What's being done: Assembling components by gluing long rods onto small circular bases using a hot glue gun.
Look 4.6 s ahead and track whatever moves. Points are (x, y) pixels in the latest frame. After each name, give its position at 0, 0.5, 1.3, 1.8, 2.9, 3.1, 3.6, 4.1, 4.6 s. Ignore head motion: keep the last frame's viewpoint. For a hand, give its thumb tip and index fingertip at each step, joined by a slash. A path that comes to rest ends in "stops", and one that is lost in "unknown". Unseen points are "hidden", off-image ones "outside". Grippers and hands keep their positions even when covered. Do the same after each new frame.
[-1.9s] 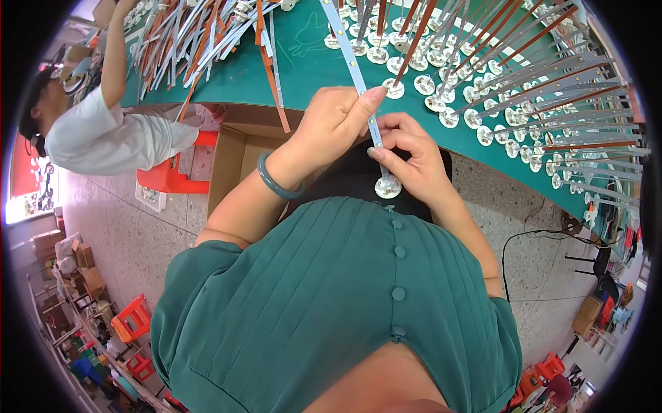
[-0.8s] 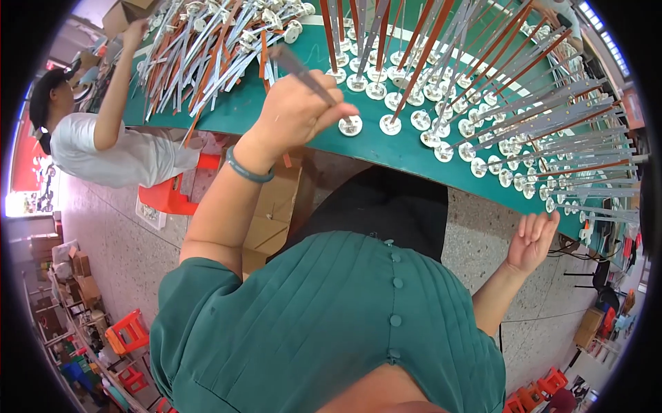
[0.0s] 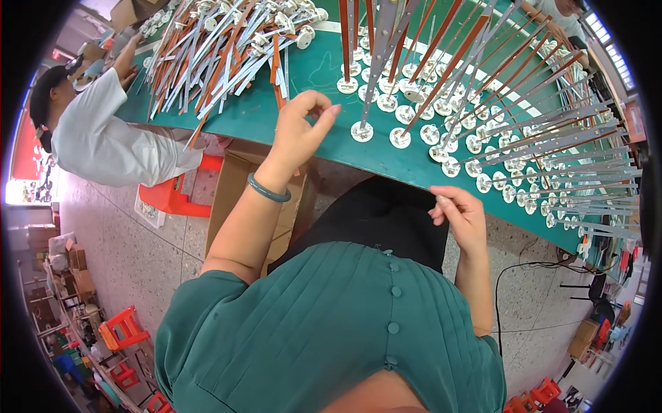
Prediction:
LED strip on round white base: (376, 64) (376, 64) (445, 131) (456, 136) (464, 153) (494, 175) (506, 212) (500, 218) (503, 218)
left hand: (340, 114)/(332, 110) (362, 113)/(365, 97) (432, 163)/(421, 163) (438, 170)/(434, 168) (448, 182)/(437, 179) (461, 202)/(455, 197) (423, 175)/(434, 174) (435, 225)/(440, 212) (444, 206)/(437, 207)
right hand: (440, 199)/(432, 190) (413, 196)/(417, 199) (448, 214)/(452, 211) (426, 194)/(429, 193) (484, 239)/(494, 224) (487, 232)/(502, 205) (510, 206)/(493, 211) (522, 217)/(506, 223) (522, 219)/(506, 225)

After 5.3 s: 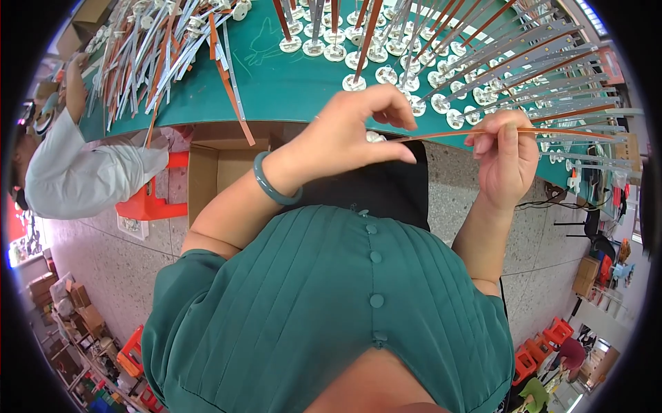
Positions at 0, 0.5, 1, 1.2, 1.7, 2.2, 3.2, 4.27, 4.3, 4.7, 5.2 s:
LED strip on round white base: (491, 131) (490, 126) (504, 130) (508, 130) (507, 129) (481, 125) (482, 124) (476, 131) (475, 131) (472, 127) (471, 125)
left hand: (407, 150)/(405, 124) (403, 145)/(399, 119) (285, 94)/(279, 82) (213, 139)/(215, 138) (325, 166)/(325, 160) (422, 158)/(432, 117) (416, 154)/(430, 116) (409, 157)/(437, 128) stops
right hand: (511, 125)/(490, 126) (493, 113)/(473, 119) (524, 116)/(503, 115) (533, 118)/(515, 117) (532, 116)/(513, 115) (490, 109)/(471, 114) (486, 111)/(470, 116) (489, 113)/(470, 119) (489, 113)/(470, 119) (483, 110)/(466, 115) (481, 108)/(464, 113)

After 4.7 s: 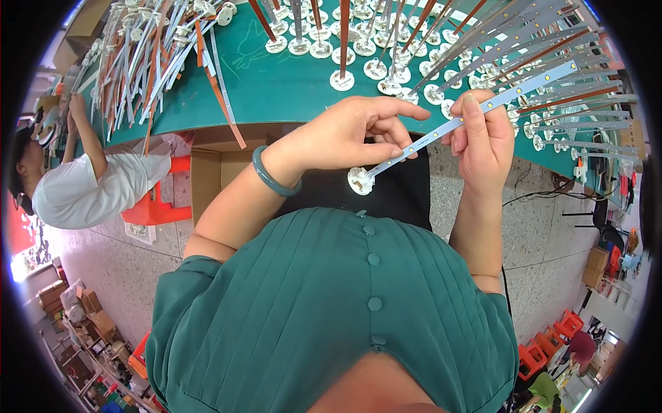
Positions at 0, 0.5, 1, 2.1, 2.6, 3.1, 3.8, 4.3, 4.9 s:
LED strip on round white base: (464, 118) (463, 115) (464, 115) (466, 118) (466, 118) (457, 112) (475, 116) (478, 120) (484, 133)
left hand: (397, 150)/(423, 120) (397, 150)/(424, 118) (394, 148)/(419, 118) (403, 154)/(420, 126) (404, 160)/(421, 123) (410, 153)/(422, 116) (402, 160)/(418, 108) (394, 149)/(409, 105) (398, 135)/(402, 100)

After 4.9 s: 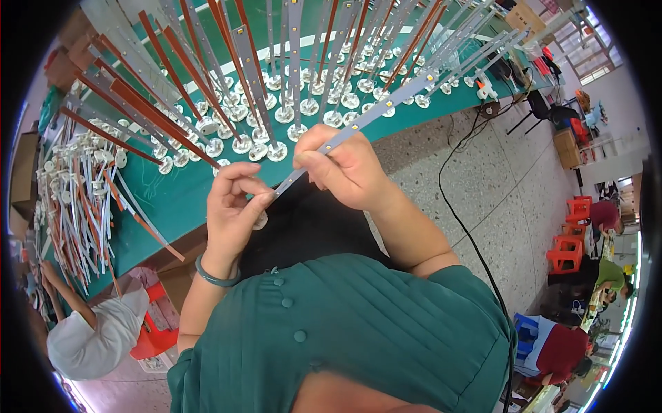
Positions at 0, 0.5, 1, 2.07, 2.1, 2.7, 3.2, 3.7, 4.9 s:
LED strip on round white base: (331, 146) (342, 137) (347, 146) (473, 68) stops
white hot glue gun: (486, 90) (486, 90) (486, 90) (486, 90) (486, 90) (486, 90) (486, 90) (486, 90) (503, 91)
left hand: (269, 195)/(256, 167) (197, 186)/(195, 162) (269, 189)/(256, 163) (264, 201)/(265, 190) (264, 201)/(265, 190) (262, 198)/(265, 196) (265, 199)/(267, 196) (265, 200)/(267, 195) (265, 205)/(266, 201)
right hand: (305, 156)/(299, 166) (341, 124)/(333, 135) (326, 156)/(324, 165) (463, 69)/(466, 68) (459, 73)/(463, 72) (507, 80)/(516, 81) (510, 76)/(519, 74) (515, 83)/(522, 74) (497, 88)/(499, 94)

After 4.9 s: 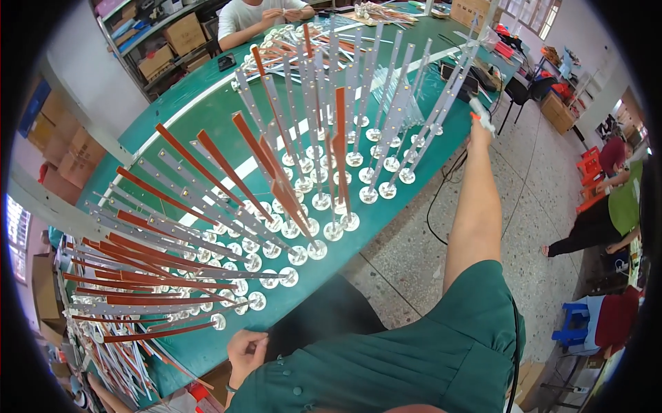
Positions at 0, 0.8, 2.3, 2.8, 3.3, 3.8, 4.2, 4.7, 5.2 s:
white hot glue gun: (481, 116) (505, 135) (458, 218) (450, 259) (400, 300) (433, 281) (393, 295) (450, 255) (499, 183)
left hand: (264, 339)/(263, 337) (258, 335)/(259, 338) (258, 336)/(260, 339) (257, 335)/(258, 337) (261, 346)/(260, 351) (264, 350)/(261, 350) (257, 359)/(252, 358) (255, 361)/(250, 359) (254, 363)/(248, 364)
right hand: (475, 113)/(478, 118) (490, 139)/(490, 134) (432, 225)/(435, 217) (425, 267)/(424, 255) (385, 309)/(380, 306) (422, 272)/(412, 268) (375, 301)/(371, 297) (435, 237)/(425, 237) (484, 169)/(478, 169)

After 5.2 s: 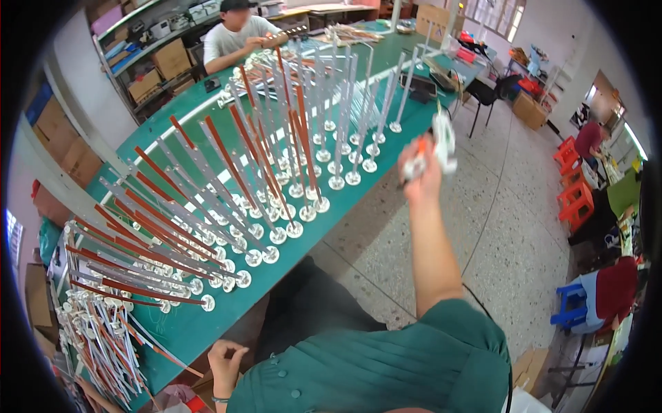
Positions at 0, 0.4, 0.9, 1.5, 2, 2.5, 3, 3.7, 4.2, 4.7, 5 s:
white hot glue gun: (439, 148) (344, 234) (333, 230) (391, 146) (427, 149) (281, 268) (273, 275) (291, 264) (311, 254) (304, 271) (296, 283)
LED strip on round white base: hidden hidden hidden (138, 361) (130, 356) (91, 369) (181, 331) (209, 314) (219, 316) (210, 334) (203, 341)
left hand: (244, 350)/(239, 351) (265, 372)/(269, 370) (132, 355)/(139, 364) (130, 332)/(126, 334) (121, 324)/(112, 321) (93, 357)/(78, 358) (240, 325)/(239, 309) (207, 323)/(210, 320) (244, 327)/(245, 322) (235, 342)/(235, 335) (228, 347)/(227, 342)
right hand: (428, 142)/(424, 144) (335, 252)/(336, 253) (326, 247)/(327, 247) (385, 162)/(375, 165) (416, 166)/(405, 168) (273, 300)/(271, 283) (264, 320)/(246, 290) (280, 292)/(278, 281) (300, 276)/(301, 267) (296, 294)/(297, 284) (293, 318)/(291, 297)

